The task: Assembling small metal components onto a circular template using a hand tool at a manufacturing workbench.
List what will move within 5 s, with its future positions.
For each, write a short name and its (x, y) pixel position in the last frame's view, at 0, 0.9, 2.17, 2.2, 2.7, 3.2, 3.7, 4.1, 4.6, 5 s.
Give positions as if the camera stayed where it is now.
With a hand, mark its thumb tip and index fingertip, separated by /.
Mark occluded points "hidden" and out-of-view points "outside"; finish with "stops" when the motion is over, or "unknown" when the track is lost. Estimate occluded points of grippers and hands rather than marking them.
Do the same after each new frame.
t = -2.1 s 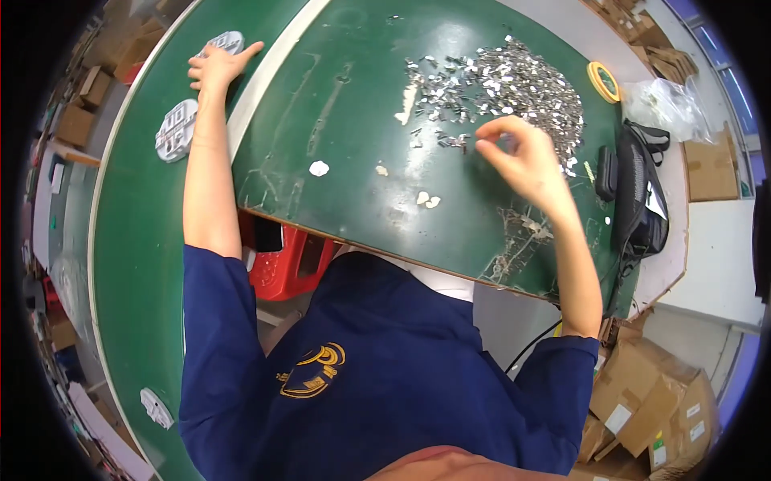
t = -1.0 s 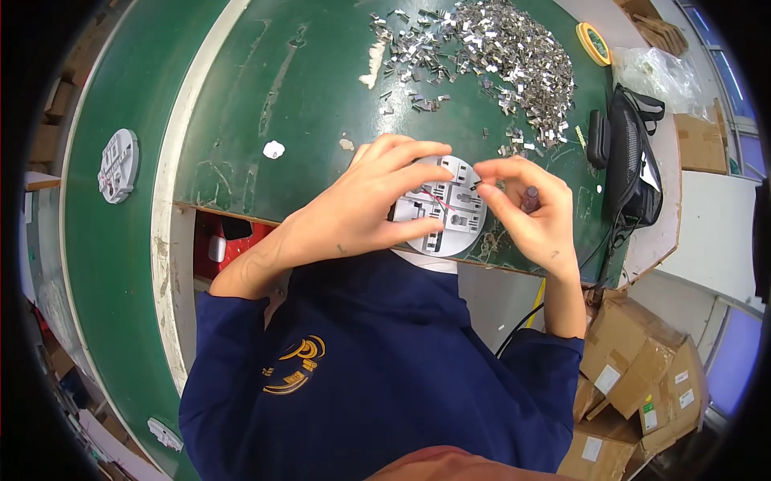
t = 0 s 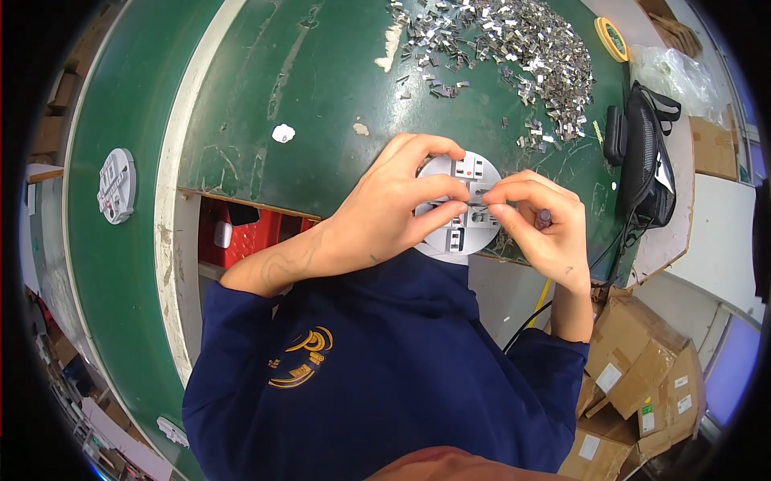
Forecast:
round grey plastic template: (454, 203) (451, 199) (447, 199) (448, 198) (454, 206) (458, 191) (462, 177) (458, 162) (474, 157) (475, 154)
screwdriver with taped purple handle: (541, 219) (526, 210) (480, 212) (480, 207) (509, 191) (548, 168) (445, 85) (529, 131) (544, 209) (525, 214)
small metal clip: (476, 204) (468, 192) (454, 184) (453, 182) hidden hidden hidden hidden hidden hidden
small metal clip: hidden hidden hidden hidden hidden hidden (417, 83) (458, 114) (491, 169) (490, 163)
left hand: (455, 211)/(463, 196) (448, 198)/(454, 184) (436, 190)/(443, 181) (435, 190)/(442, 181) (445, 255)/(459, 156) unknown
right hand: (495, 209)/(490, 199) (484, 195)/(481, 186) (466, 198)/(464, 183) (464, 198)/(462, 184) (587, 141)/(547, 206) (528, 122)/(511, 187) (428, 84)/(427, 75) (463, 124)/(464, 105) (499, 177)/(507, 166) (491, 170)/(503, 165)

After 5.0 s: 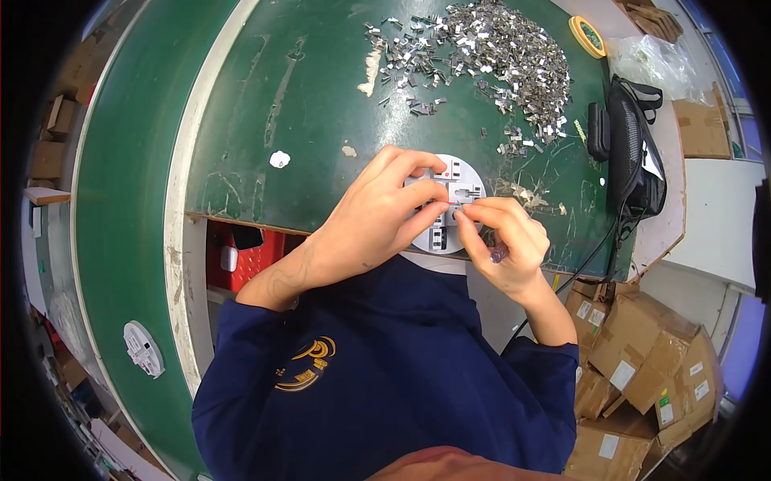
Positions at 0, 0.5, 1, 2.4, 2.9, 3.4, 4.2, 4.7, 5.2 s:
round grey plastic template: (440, 203) (447, 200) (447, 197) (421, 232) (417, 251) (420, 252) (428, 243) (427, 244) (420, 247)
screwdriver with taped purple handle: (498, 253) (510, 244) (511, 226) (472, 235) (460, 244) (449, 245) (428, 246) (427, 237) (447, 280)
small metal clip: (457, 208) (465, 203) (458, 198) (428, 223) (428, 236) hidden hidden hidden hidden
left hand: (437, 211)/(438, 200) (445, 206)/(445, 196) (440, 204)/(442, 193) (415, 230)/(409, 222) (417, 252)/(413, 234) (433, 294)/(423, 202) (427, 297)/(423, 204) stops
right hand: (459, 213)/(470, 209) (468, 210)/(478, 205) (469, 203)/(475, 195) (445, 231)/(443, 222) (445, 238)/(455, 247) (509, 278)/(506, 287) (506, 258)/(490, 287) (527, 223)/(500, 266) (538, 317)/(495, 312)

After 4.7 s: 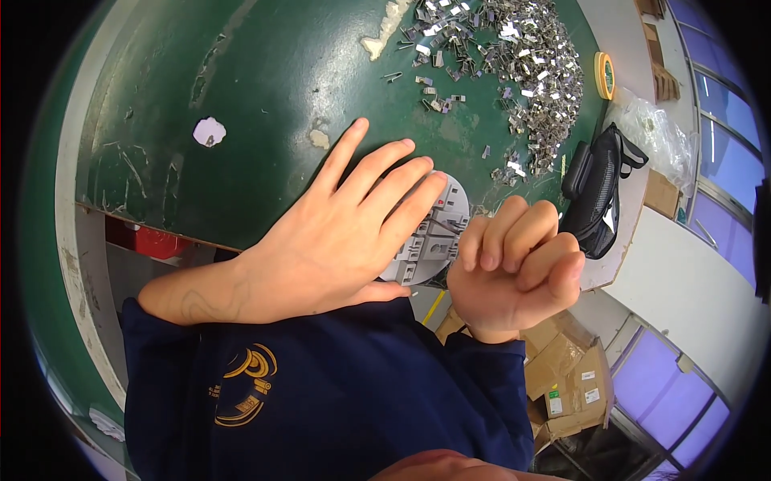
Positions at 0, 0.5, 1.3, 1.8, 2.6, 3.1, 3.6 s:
screwdriver with taped purple handle: (453, 231) (447, 282) (395, 237) (368, 213) (308, 249) (300, 254) (291, 239)
right hand: (594, 264)/(524, 286) (544, 342)/(487, 325) (358, 336)/(390, 323) (285, 243)/(325, 230) (278, 256)/(306, 236) (278, 261)/(302, 239) (262, 255)/(289, 231)

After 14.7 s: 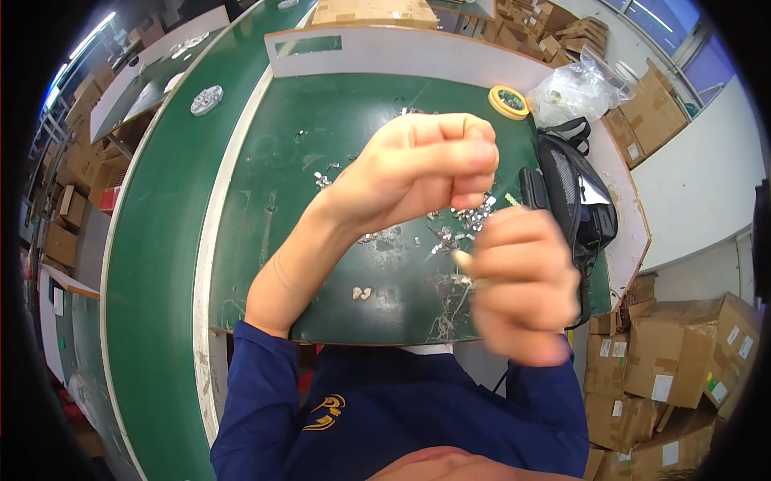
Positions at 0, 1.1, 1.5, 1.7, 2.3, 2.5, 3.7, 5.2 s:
screwdriver with taped purple handle: (465, 261) (536, 276) (533, 282) (528, 279) (523, 287) (529, 280) (529, 294) (529, 309)
left hand: (485, 137)/(452, 157) (456, 203)/(444, 198) (454, 218)/(446, 208) (452, 217)/(454, 202) (458, 246)/(453, 218) (463, 243)/(462, 216) unknown
right hand: (526, 381)/(479, 297) (507, 289)/(567, 282) (511, 293)/(570, 291) (509, 287)/(563, 294) (507, 291)/(556, 299) (512, 290)/(558, 292) (519, 298)/(565, 300) (542, 341)/(559, 316)

